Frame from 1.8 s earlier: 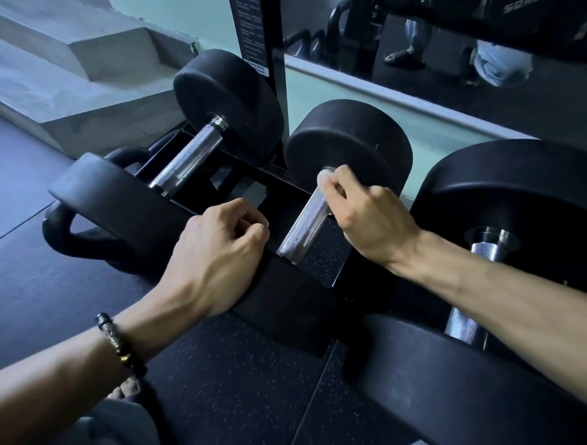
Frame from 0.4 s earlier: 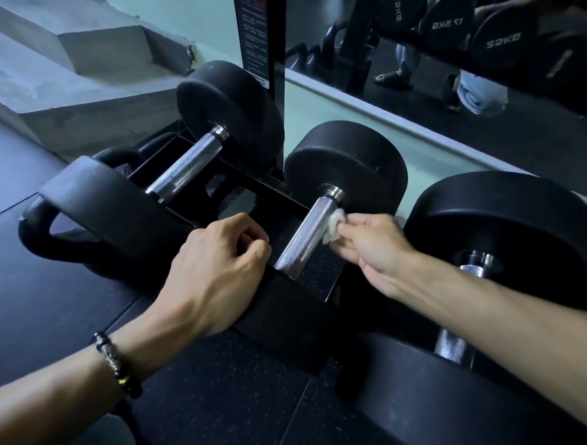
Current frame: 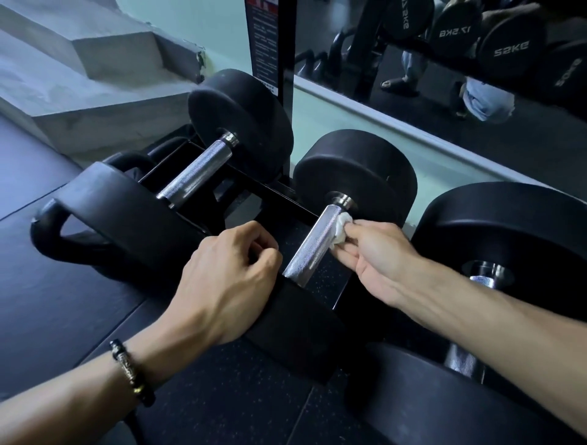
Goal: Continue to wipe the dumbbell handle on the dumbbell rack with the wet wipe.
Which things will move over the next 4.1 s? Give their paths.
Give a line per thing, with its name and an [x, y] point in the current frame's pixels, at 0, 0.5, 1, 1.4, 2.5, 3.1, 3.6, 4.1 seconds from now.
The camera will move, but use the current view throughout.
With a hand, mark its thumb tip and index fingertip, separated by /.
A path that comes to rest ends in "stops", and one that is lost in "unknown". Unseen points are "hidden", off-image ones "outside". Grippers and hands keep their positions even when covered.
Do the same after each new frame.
white wet wipe: [341, 228] [339, 229] [345, 205] [337, 221] [329, 248] [302, 269] [319, 250] [323, 243]
right hand: [341, 231]/[328, 225] [333, 242]/[330, 238] [343, 211]/[326, 219] [334, 224]/[319, 241] [321, 246]/[314, 247] [286, 288]/[301, 307] [309, 250]/[306, 263] [318, 241]/[306, 251]

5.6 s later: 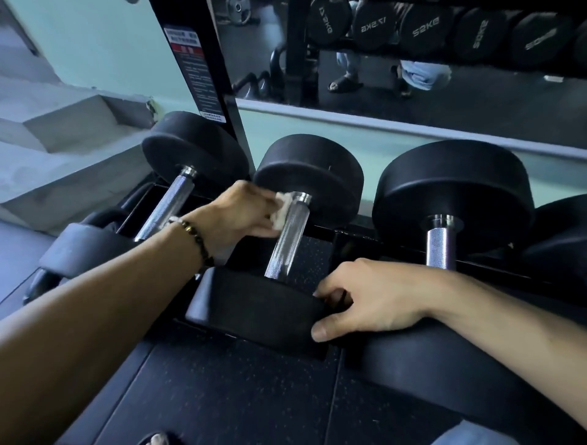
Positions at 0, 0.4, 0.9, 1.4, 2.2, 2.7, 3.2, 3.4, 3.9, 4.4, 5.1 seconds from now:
white wet wipe: [281, 210] [288, 207] [275, 238] [285, 210] [274, 237] [283, 219] [265, 258] [273, 237] [278, 242] [268, 258] [296, 239]
left hand: [282, 210]/[283, 211] [287, 208]/[295, 215] [284, 225]/[286, 237] [289, 216]/[294, 218] [273, 244]/[290, 246] [288, 231]/[294, 234] [255, 278]/[252, 280] [265, 246]/[285, 244] [278, 254]/[275, 254] [270, 262]/[275, 265] [270, 255]/[292, 253]
right hand: [307, 339]/[315, 316] [305, 335]/[305, 320] [308, 334]/[304, 322] [304, 334]/[304, 324] [304, 333]/[313, 327] [303, 335]/[307, 325] [304, 333]/[318, 326] [303, 333]/[305, 323] [302, 332]/[317, 325] [304, 334]/[322, 324] [302, 337]/[300, 320]

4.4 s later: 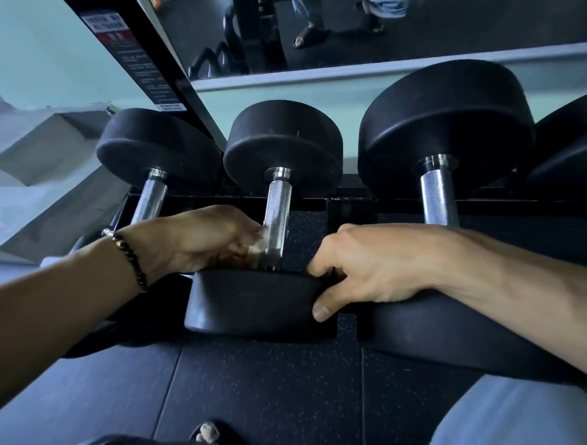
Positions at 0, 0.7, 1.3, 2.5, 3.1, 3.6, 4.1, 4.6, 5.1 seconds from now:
white wet wipe: [259, 246] [285, 219] [284, 234] [268, 194] [267, 217] [275, 184] [329, 191] [437, 198] [445, 175]
left hand: [262, 249]/[268, 251] [261, 242]/[285, 234] [255, 260]/[282, 251] [273, 182]/[279, 187] [280, 196]/[274, 220] [285, 175]/[275, 194] [335, 175]/[337, 181] [418, 196]/[426, 179] [417, 225]/[402, 249]
right hand: [306, 318]/[325, 302] [305, 321]/[302, 303] [306, 321]/[300, 302] [306, 319]/[310, 298] [307, 319]/[312, 295] [306, 317]/[310, 294] [316, 222]/[334, 130] [451, 234]/[434, 193] [491, 175]/[455, 167]

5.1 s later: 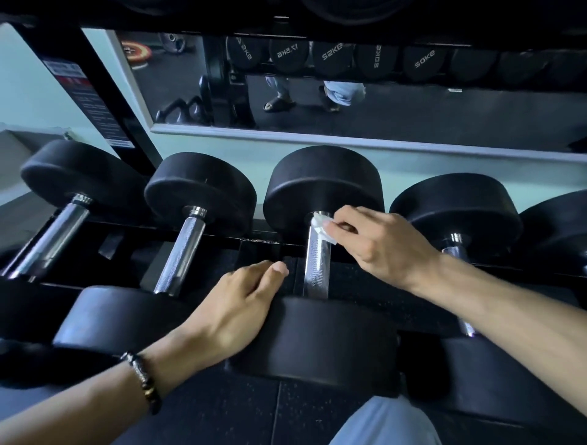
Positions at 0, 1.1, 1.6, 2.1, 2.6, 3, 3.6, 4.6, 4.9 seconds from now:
white wet wipe: [323, 228] [313, 241] [305, 257] [301, 292] [308, 239] [299, 291] [310, 272] [313, 286] [328, 253]
left hand: [280, 262]/[279, 284] [276, 276]/[291, 277] [276, 277]/[293, 265] [286, 278]/[273, 267] [299, 277]/[276, 265] [299, 282]/[274, 266] [300, 280]/[275, 269] [299, 280]/[291, 279] [300, 281]/[294, 278]
right hand: [356, 231]/[329, 221] [355, 240]/[320, 247] [350, 263]/[312, 266] [341, 287]/[312, 307] [348, 239]/[311, 251] [345, 288]/[300, 297] [345, 264]/[315, 274] [330, 279]/[325, 287] [341, 250]/[326, 254]

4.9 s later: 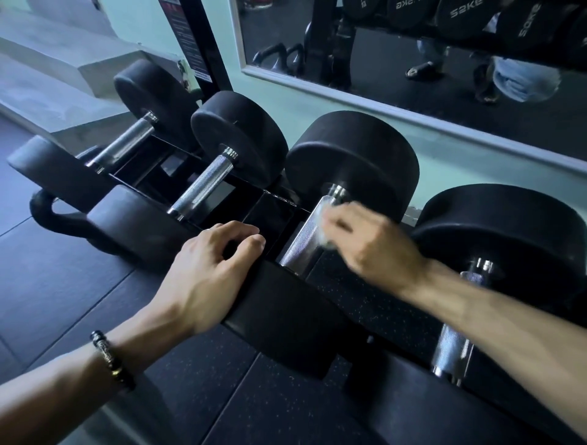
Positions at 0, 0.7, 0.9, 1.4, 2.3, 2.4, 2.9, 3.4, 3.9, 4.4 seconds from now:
white wet wipe: [327, 229] [317, 251] [339, 211] [329, 222] [317, 235] [302, 263] [323, 227] [339, 208] [313, 240] [335, 196]
right hand: [342, 231]/[323, 230] [310, 245]/[305, 266] [339, 199]/[328, 210] [321, 219]/[310, 234] [302, 237]/[302, 240] [282, 273]/[288, 274] [311, 226]/[312, 228] [333, 199]/[320, 212] [304, 232]/[298, 254] [324, 185]/[309, 203]

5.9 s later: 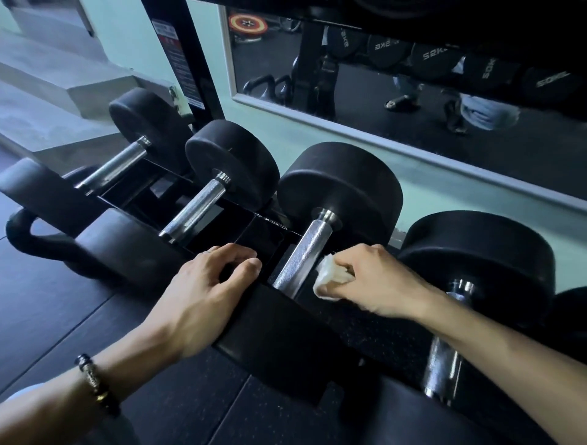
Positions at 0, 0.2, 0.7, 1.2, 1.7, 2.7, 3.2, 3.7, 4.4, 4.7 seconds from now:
white wet wipe: [330, 276] [320, 264] [275, 223] [295, 244] [306, 232] [315, 239] [319, 236] [319, 223] [301, 241] [307, 231]
left hand: [254, 262]/[264, 257] [322, 274]/[320, 236] [272, 218]/[273, 212] [289, 255]/[302, 254] [318, 235]/[319, 241] [319, 238]/[314, 239] [323, 235]/[310, 228] [332, 215]/[314, 237] [294, 255]/[306, 254] [297, 243]/[310, 239]
right hand: [313, 287]/[346, 287] [303, 279]/[340, 277] [326, 269]/[332, 248] [295, 293]/[325, 330] [281, 280]/[288, 301] [277, 280]/[284, 291] [277, 283]/[281, 299] [283, 283]/[296, 299] [299, 285]/[291, 308] [299, 289]/[293, 307]

